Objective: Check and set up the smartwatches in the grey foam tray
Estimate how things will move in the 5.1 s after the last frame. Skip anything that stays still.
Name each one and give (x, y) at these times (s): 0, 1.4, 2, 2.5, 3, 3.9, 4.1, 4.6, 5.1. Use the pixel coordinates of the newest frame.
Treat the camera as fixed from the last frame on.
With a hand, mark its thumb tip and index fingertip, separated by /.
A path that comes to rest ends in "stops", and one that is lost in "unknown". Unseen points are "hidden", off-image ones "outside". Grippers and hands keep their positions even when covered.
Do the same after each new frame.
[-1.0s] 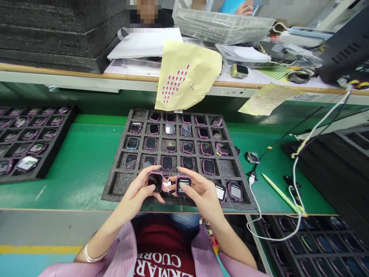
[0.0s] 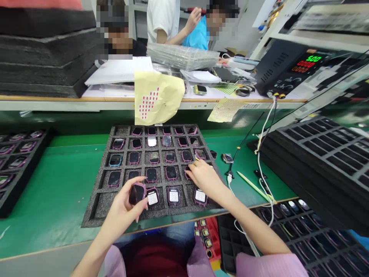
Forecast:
purple smartwatch: (137, 194) (138, 200) (135, 198) (136, 202) (135, 200) (137, 195) (139, 195) stops
purple smartwatch: (190, 172) (159, 194) (158, 194) (158, 198) (158, 195) (163, 191) (163, 191) (165, 191) (168, 193)
left hand: (149, 196)/(143, 178) (149, 200)/(149, 184) (145, 201)/(147, 182) (146, 206)/(148, 187) (145, 204)/(147, 185) (139, 194)/(143, 177) (139, 196)/(144, 178) (140, 196)/(145, 178) (143, 195)/(146, 180)
right hand: (188, 171)/(188, 174) (164, 196)/(156, 177) (163, 197)/(157, 181) (165, 204)/(159, 186) (162, 198)/(156, 182) (169, 185)/(159, 174) (166, 188)/(159, 172) (164, 189)/(159, 173) (163, 206)/(163, 172)

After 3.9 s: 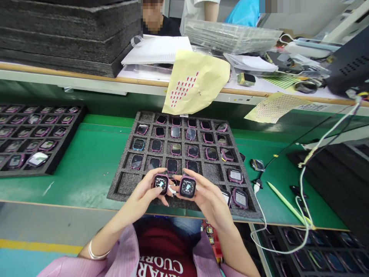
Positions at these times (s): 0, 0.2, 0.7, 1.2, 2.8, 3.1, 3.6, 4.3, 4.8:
purple smartwatch: (161, 185) (162, 185) (164, 186) (163, 188) (158, 191) (160, 188) (159, 188) stops
purple smartwatch: (187, 187) (187, 187) (189, 188) (192, 190) (212, 172) stops
purple smartwatch: (193, 166) (193, 166) (193, 166) (193, 166) (195, 189) (186, 186) (183, 188) (188, 192) (184, 189)
left hand: (163, 185)/(167, 169) (162, 186)/(168, 169) (164, 187)/(170, 170) (167, 186)/(171, 172) (172, 196)/(165, 179) (171, 191)/(167, 177) (170, 192)/(170, 178) (165, 193)/(165, 182) (165, 192)/(166, 181)
right hand: (196, 184)/(185, 169) (192, 186)/(185, 168) (189, 185)/(184, 168) (188, 203)/(190, 169) (202, 189)/(188, 173) (195, 191)/(187, 171) (189, 192)/(182, 173) (191, 195)/(185, 176) (187, 193)/(183, 176)

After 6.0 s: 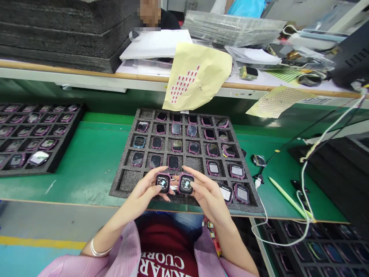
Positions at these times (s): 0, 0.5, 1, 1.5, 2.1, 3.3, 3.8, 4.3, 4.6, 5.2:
purple smartwatch: (163, 183) (164, 185) (160, 184) (155, 183) (151, 186) (155, 184) (155, 186) (157, 185) (156, 185) (153, 184)
purple smartwatch: (186, 184) (187, 185) (191, 177) hidden hidden (194, 166) stops
purple smartwatch: (174, 162) (174, 162) (174, 162) (174, 162) (174, 162) (178, 183) (182, 182) (182, 182) (181, 182) (180, 185)
left hand: (162, 185)/(168, 167) (163, 186)/(170, 168) (161, 185)/(166, 168) (158, 185)/(162, 166) (158, 189)/(161, 173) (163, 188)/(164, 172) (161, 191)/(166, 179) (164, 189)/(166, 179) (163, 189)/(165, 182) (162, 189)/(161, 181)
right hand: (191, 181)/(184, 165) (189, 183)/(185, 167) (186, 184)/(185, 162) (183, 163)/(183, 159) (172, 163)/(171, 160) (182, 187)/(175, 170) (185, 188)/(180, 171) (182, 191)/(179, 171) (182, 188)/(179, 170) (182, 192)/(178, 174)

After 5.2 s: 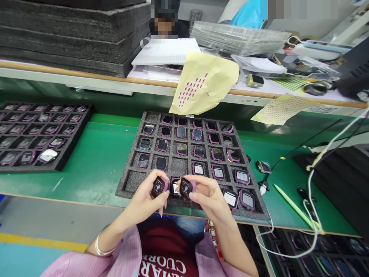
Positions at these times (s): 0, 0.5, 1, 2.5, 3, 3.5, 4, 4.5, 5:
purple smartwatch: (160, 186) (162, 183) (164, 185) (143, 186) (146, 187) (149, 188) (151, 186) stops
purple smartwatch: (187, 189) (186, 180) (187, 184) hidden hidden (182, 166) stops
purple smartwatch: (161, 163) (161, 163) (161, 163) (161, 165) (185, 187) (183, 204) (175, 187) (175, 188) (178, 187)
left hand: (169, 192)/(167, 183) (160, 183)/(168, 169) (164, 185)/(171, 174) (149, 189)/(150, 181) unknown
right hand: (189, 196)/(185, 177) (190, 180)/(185, 163) (188, 182)/(184, 167) (157, 168)/(157, 166) (195, 183)/(178, 169) (192, 215)/(181, 190) (179, 187)/(172, 172) (181, 187)/(172, 173) (182, 185)/(176, 172)

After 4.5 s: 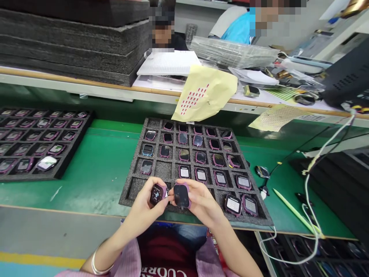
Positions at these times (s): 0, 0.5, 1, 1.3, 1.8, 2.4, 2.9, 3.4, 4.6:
left hand: (167, 197)/(164, 189) (163, 195)/(161, 187) (165, 190)/(162, 183) (162, 193)/(161, 185) (160, 195)/(156, 187) (158, 189)/(163, 176) (163, 192)/(166, 178) (163, 199)/(162, 190) (167, 195)/(165, 187)
right hand: (187, 195)/(177, 181) (189, 193)/(181, 179) (189, 190)/(180, 177) (187, 189)/(180, 176) (193, 193)/(184, 179) (189, 184)/(179, 172) (188, 186)/(182, 171) (183, 206)/(181, 187) (186, 200)/(182, 182)

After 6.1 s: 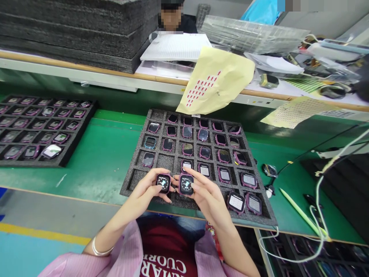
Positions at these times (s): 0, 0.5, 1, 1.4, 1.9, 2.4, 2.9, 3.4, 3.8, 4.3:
purple smartwatch: (163, 183) (164, 184) (162, 185) (158, 185) (149, 186) (141, 184) stops
purple smartwatch: (186, 184) (186, 186) (185, 187) (179, 176) (175, 172) (172, 168) (169, 165) stops
purple smartwatch: (148, 159) (148, 159) (148, 159) (148, 159) (148, 159) (153, 157) (182, 140) (189, 141) (188, 141) (190, 145)
blue smartwatch: (150, 142) (150, 142) (150, 142) (150, 142) (150, 142) (150, 142) (154, 137) (169, 132) (171, 142) (171, 144)
left hand: (162, 184)/(169, 173) (165, 185)/(171, 174) (167, 184)/(170, 175) (161, 184)/(164, 177) (151, 196)/(153, 173) (143, 155)/(142, 151) (160, 137)/(158, 138) (178, 133)/(177, 126) (176, 147)/(177, 132) (176, 149)/(180, 136)
right hand: (192, 182)/(185, 167) (188, 184)/(184, 169) (181, 200)/(183, 167) (178, 183)/(174, 167) (149, 163)/(148, 160) (147, 161)/(149, 156) (182, 135)/(175, 130) (191, 140)/(180, 131) (192, 142)/(182, 129) (193, 147)/(184, 134)

